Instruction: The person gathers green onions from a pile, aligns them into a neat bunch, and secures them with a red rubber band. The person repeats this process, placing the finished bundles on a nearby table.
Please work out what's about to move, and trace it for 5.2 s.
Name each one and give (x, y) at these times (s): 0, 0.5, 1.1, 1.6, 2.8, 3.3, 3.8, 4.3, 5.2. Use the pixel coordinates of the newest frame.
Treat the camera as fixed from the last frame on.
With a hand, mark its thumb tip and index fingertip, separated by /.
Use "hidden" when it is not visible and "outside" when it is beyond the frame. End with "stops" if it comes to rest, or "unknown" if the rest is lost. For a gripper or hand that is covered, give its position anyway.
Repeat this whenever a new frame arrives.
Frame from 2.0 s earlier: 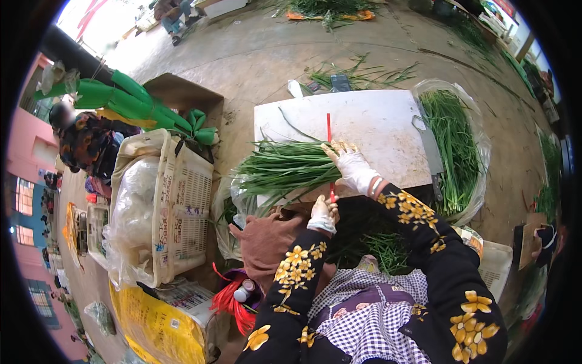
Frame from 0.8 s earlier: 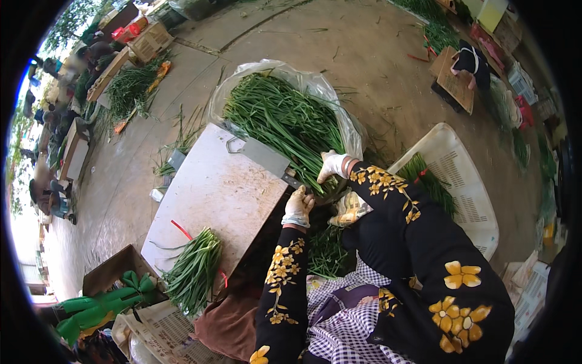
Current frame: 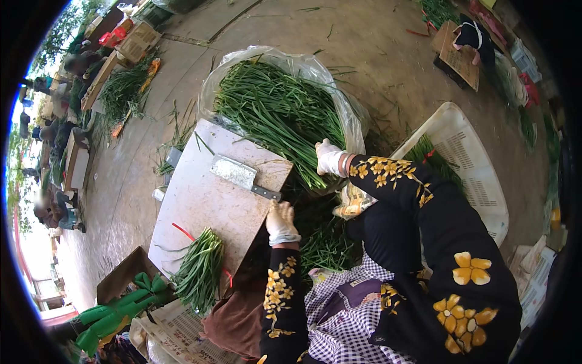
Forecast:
bunch of green onions: (293, 146) (294, 142) (302, 145) (300, 141) (290, 150) (278, 141) (276, 158) (267, 158) (227, 211)
floral patterned cloth: (355, 201) (355, 201) (355, 201) (355, 201) (355, 201) (355, 201) (355, 201) (355, 201) (379, 200)
left hand: (271, 200)/(278, 200) (323, 171)/(311, 166) (316, 188)/(313, 183) (309, 175)/(313, 174) (309, 168)/(314, 165) (300, 162)/(314, 160) (298, 187)/(308, 182) (278, 205)/(300, 190) (246, 240)/(258, 225)
right hand: (321, 174)/(321, 149) (325, 167)/(325, 148) (321, 165)/(324, 145) (321, 153)/(323, 144) (327, 148)/(337, 148) (306, 171)/(322, 153) (311, 175)/(316, 161) (335, 159)/(333, 151) (392, 210)/(398, 190)

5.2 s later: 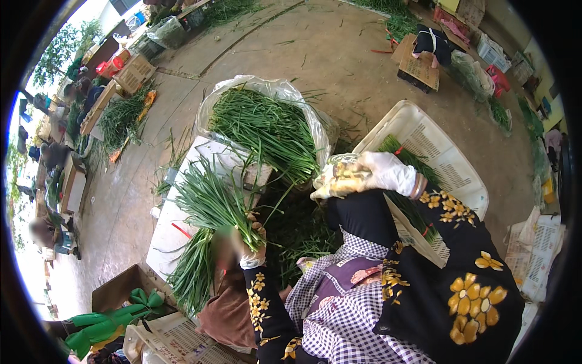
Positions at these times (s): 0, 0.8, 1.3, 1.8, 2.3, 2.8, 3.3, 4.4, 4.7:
bunch of green onions: (220, 202) (225, 208) (247, 212) (261, 213) (206, 184) (175, 176) (171, 188) (199, 183) (230, 176)
floral patterned cloth: (344, 177) (352, 233) stops
left hand: (236, 227)/(246, 215) (250, 234)/(261, 223) (299, 245)/(294, 240) (295, 245)/(293, 243) (214, 214)/(211, 199) (196, 189)/(192, 181) (188, 196)/(187, 187) (223, 238)/(225, 231) (216, 237)/(224, 221)
right hand: (357, 185)/(360, 170) (307, 219)/(312, 213) (270, 237)/(266, 224) (277, 236)/(273, 233) (222, 212)/(211, 197) (190, 199)/(184, 179) (168, 202)/(155, 177) (186, 171)/(180, 163) (215, 107)/(210, 111)

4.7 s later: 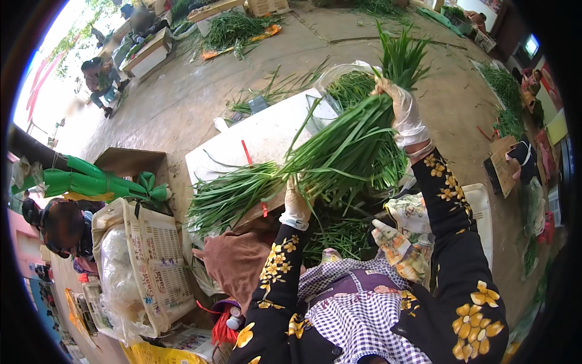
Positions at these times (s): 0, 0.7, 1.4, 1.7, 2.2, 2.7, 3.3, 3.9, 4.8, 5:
bunch of green onions: (355, 136) (389, 150) (397, 157) (408, 150) (401, 159) (408, 156) (401, 161) (407, 161) (408, 176) (405, 179)
left hand: (285, 178)/(299, 169) (325, 208)/(338, 200) (344, 217)/(353, 203) (336, 229)/(344, 217) (350, 216)/(356, 206) (342, 223)/(346, 218) (350, 220)/(357, 212) (347, 234)/(343, 220) (348, 221)/(357, 203) (349, 218)/(354, 205)
right hand: (385, 80)/(375, 78) (428, 97)/(420, 97) (441, 103)/(428, 99) (461, 96)/(450, 94) (445, 104)/(433, 100) (456, 104)/(445, 101) (444, 107)/(432, 102) (457, 108)/(448, 105) (462, 121)/(455, 118) (457, 126)/(450, 125)

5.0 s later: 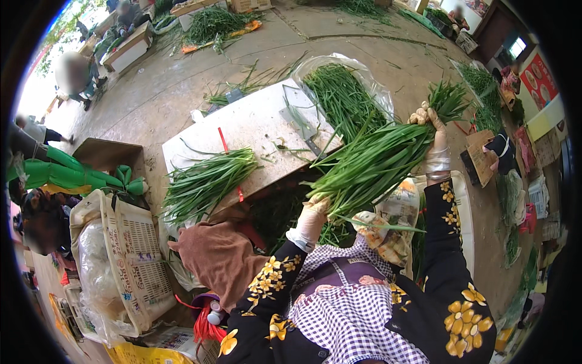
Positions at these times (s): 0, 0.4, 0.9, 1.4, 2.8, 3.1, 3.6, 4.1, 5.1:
left hand: (327, 199)/(331, 187) (329, 198)/(332, 188) (323, 202)/(325, 199) (326, 196)/(330, 192) (328, 205)/(327, 199) (332, 206)/(328, 197) (315, 202)/(318, 197) (321, 205)/(322, 202) (330, 211)/(330, 204)
right hand: (432, 107)/(425, 107) (429, 110)/(424, 109) (434, 107)/(428, 105) (434, 107)/(428, 104) (425, 111)/(418, 108) (418, 110)/(413, 113) (421, 109)/(412, 107) (432, 110)/(424, 106) (427, 114)/(420, 111)

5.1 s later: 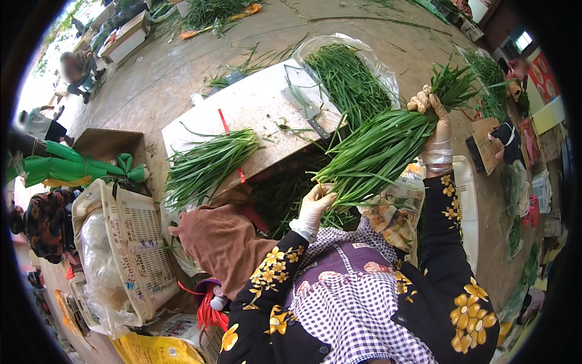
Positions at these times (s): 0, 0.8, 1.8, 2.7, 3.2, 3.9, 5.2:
bunch of green onions: (382, 146) (372, 146) (383, 148) (401, 146) (400, 162) (397, 176) (390, 141)
left hand: (334, 194)/(334, 187) (318, 189)/(318, 183) (331, 181)/(334, 172) (294, 195)/(292, 192) (319, 183)/(324, 181) (317, 182)/(316, 182) (328, 188)/(346, 182)
right hand: (435, 96)/(427, 93) (427, 93)/(417, 89) (437, 98)/(431, 97) (460, 105)/(455, 103) (461, 119)/(456, 115) (457, 146)/(455, 138) (445, 99)/(440, 95)

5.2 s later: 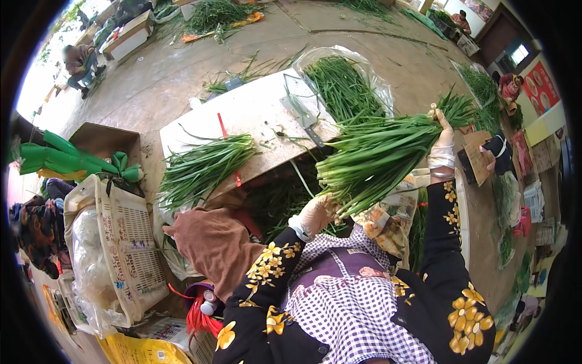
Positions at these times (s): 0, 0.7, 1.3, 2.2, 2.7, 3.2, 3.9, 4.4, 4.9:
bunch of green onions: (384, 150) (386, 148) (395, 141) (387, 148) (386, 146) (367, 151) (364, 155) (362, 158) (367, 154)
left hand: (324, 193)/(341, 188) (325, 194)/(343, 194) (308, 216)/(311, 216) (328, 208)/(322, 187) (291, 214)/(289, 210) (318, 190)/(320, 187) (315, 196)/(314, 190) (314, 194)/(313, 188) (305, 215)/(307, 214)
right hand: (437, 110)/(433, 106) (436, 108)/(430, 106) (448, 101)/(442, 100) (436, 102)/(429, 98) (437, 100)/(430, 98) (413, 103)/(408, 102) (406, 107)/(401, 104) stops

